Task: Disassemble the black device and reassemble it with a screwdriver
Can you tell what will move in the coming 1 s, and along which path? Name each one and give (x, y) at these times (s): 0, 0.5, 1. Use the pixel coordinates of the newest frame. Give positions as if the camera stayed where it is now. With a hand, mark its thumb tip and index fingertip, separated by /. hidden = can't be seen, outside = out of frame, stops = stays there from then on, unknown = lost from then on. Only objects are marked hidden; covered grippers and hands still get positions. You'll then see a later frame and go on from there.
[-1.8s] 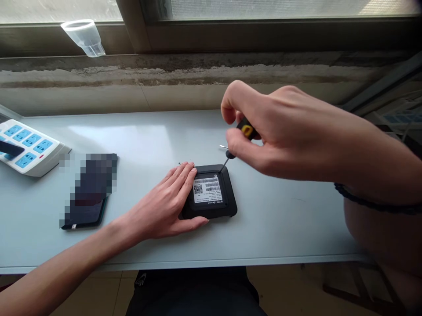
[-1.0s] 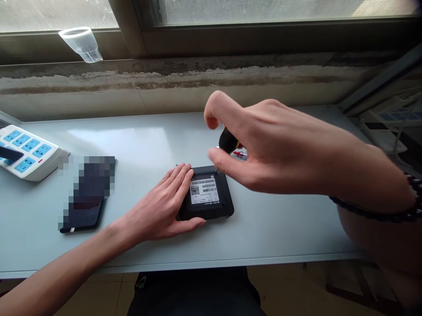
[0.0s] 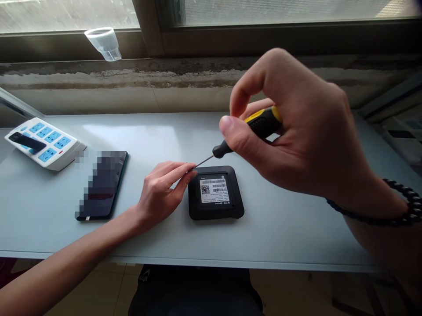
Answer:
black and yellow screwdriver: (243, 136) (243, 133) (231, 167)
small black screw: (196, 166) (186, 162) hidden
left hand: (192, 172)/(197, 169) (185, 162)/(189, 160) (194, 183)/(202, 172)
right hand: (229, 122)/(240, 118) (233, 121)/(246, 118) (225, 161)/(226, 158)

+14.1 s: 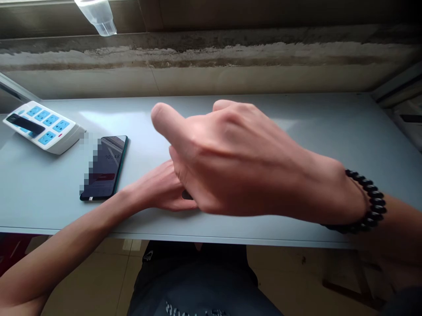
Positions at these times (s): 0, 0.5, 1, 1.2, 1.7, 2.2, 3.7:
black and yellow screwdriver: hidden (194, 157) (197, 152) (202, 142) (238, 78) (244, 114) (260, 129)
clear-handled flathead screwdriver: hidden hidden hidden hidden (256, 141) (256, 141) (284, 166)
right hand: (186, 155)/(163, 148) (177, 168)/(192, 165) (179, 147)/(183, 147) (191, 138)/(195, 141) (221, 65)/(228, 73) (248, 117)/(251, 120) (277, 174)/(268, 175)

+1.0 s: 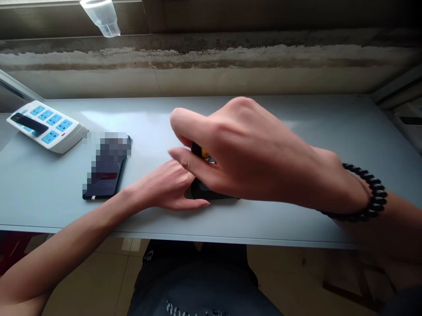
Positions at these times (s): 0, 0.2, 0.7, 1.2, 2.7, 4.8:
black and yellow screwdriver: (200, 152) (205, 142) (241, 79) (246, 114) (258, 129) (258, 129)
clear-handled flathead screwdriver: hidden hidden (257, 142) (257, 142) (286, 167) hidden
left hand: (206, 200)/(208, 178) (208, 200)/(208, 175) (207, 203)/(210, 157) stops
right hand: (183, 147)/(186, 147) (194, 139)/(199, 141) (225, 67)/(232, 75) (250, 118)/(252, 121) (278, 174)/(270, 175) unknown

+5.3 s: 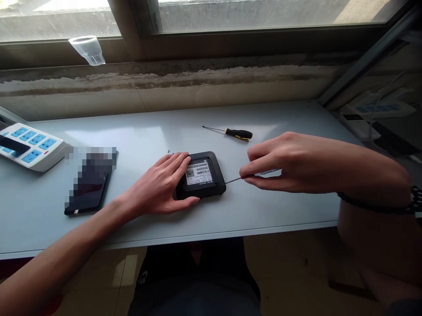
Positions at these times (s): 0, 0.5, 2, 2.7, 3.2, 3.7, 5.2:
clear-handled flathead screwdriver: hidden (254, 175) (242, 173) (247, 176) (249, 177) (248, 180) (228, 173)
left hand: (197, 198)/(193, 160) (197, 199)/(193, 161) (218, 195)/(202, 157) (220, 195)/(206, 152) (224, 193)/(208, 156) (225, 190)/(208, 157) (225, 191)/(211, 161)

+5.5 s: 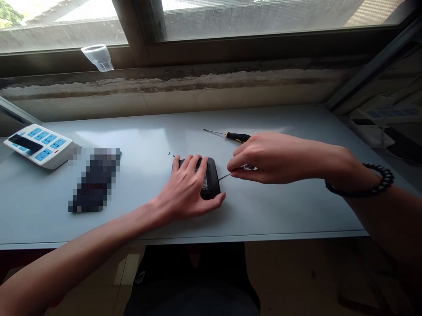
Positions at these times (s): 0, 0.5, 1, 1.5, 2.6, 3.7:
right hand: (234, 172)/(254, 172) (236, 177)/(239, 180) (243, 169)/(248, 176) (240, 168)/(246, 175) unknown

